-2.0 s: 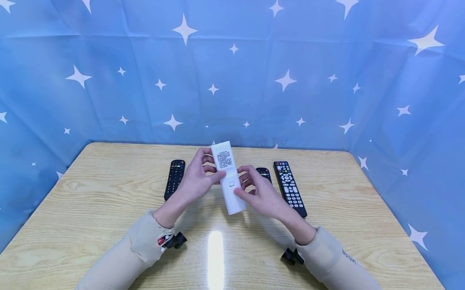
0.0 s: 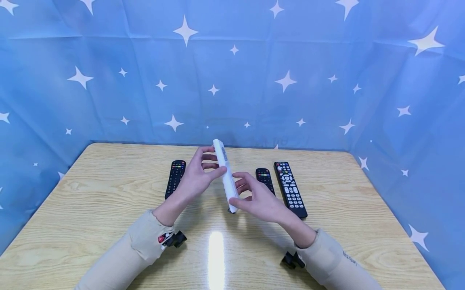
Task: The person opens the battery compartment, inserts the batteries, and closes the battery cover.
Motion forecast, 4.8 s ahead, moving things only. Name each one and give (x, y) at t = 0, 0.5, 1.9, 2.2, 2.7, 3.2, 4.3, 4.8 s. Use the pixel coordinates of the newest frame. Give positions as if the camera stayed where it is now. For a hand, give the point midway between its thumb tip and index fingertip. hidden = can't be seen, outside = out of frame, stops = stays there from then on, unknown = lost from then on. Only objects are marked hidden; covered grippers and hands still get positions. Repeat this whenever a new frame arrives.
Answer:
white remote control: (226, 175) (226, 176) (213, 180) (211, 184) (208, 188) stops
left hand: (227, 158) (229, 158) (223, 164) (222, 169) (220, 174) (218, 176) (211, 172) (197, 172)

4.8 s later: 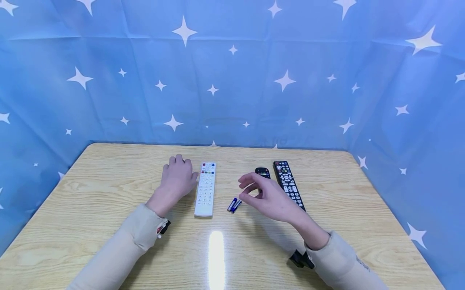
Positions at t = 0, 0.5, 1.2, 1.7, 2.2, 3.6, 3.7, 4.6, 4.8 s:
rounded black remote control: (176, 179) (177, 182) (177, 181) (181, 177) (190, 173) (206, 172) (208, 172) (221, 176) (223, 176)
left hand: (196, 171) (188, 170) (184, 172) (190, 165) (200, 158) (214, 157) (216, 157) (225, 160) (225, 160)
right hand: (244, 190) (246, 191) (244, 192) (245, 193) (244, 194) (240, 197) (239, 197) (232, 192) (231, 190)

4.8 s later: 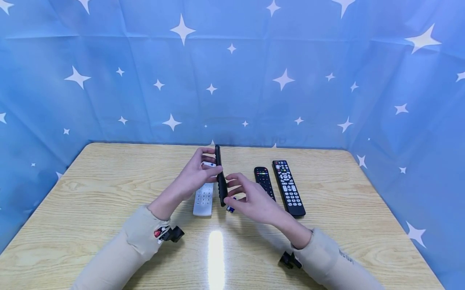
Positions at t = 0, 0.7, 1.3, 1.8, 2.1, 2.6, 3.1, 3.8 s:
right hand: (230, 190) (230, 189) (230, 188) (234, 187) (235, 188) (234, 188) (234, 186) (238, 184)

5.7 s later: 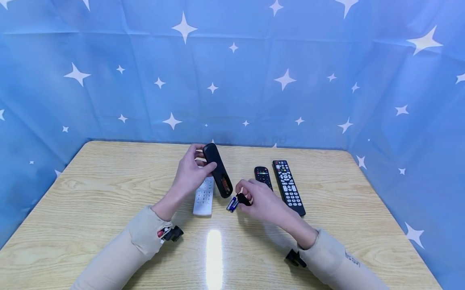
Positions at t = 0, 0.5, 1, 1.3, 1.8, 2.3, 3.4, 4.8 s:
black battery cover: (244, 200) (246, 210) (247, 214) (248, 216) stops
blue battery: (235, 205) (235, 205) (235, 205) (235, 205) (235, 205) (236, 204) (237, 197) (229, 193)
right hand: (245, 200) (247, 212) (248, 217) (245, 216) (241, 204) (238, 205) (241, 199) (232, 193)

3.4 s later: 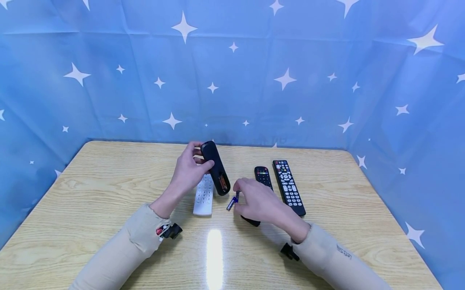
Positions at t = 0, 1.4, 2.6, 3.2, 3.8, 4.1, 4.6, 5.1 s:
blue battery: (237, 197) (229, 193) (227, 189) stops
right hand: (241, 199) (232, 193) (233, 192) (232, 191) (235, 181) stops

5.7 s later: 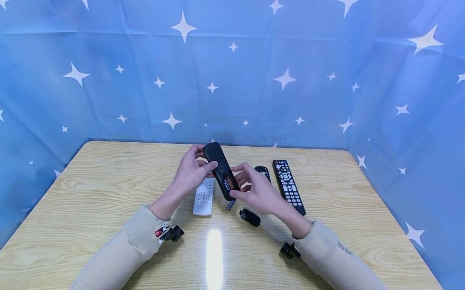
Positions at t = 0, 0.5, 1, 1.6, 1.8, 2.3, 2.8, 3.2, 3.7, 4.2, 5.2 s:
blue battery: (230, 205) (230, 205) (230, 205) (230, 205) (232, 203) (233, 204) (233, 203) (235, 198) (236, 193) (236, 189) (228, 189)
right hand: (236, 182) (235, 183) (240, 189) (239, 201) (238, 203) (240, 203) (243, 202) (241, 198) (243, 191) (244, 188) (236, 187)

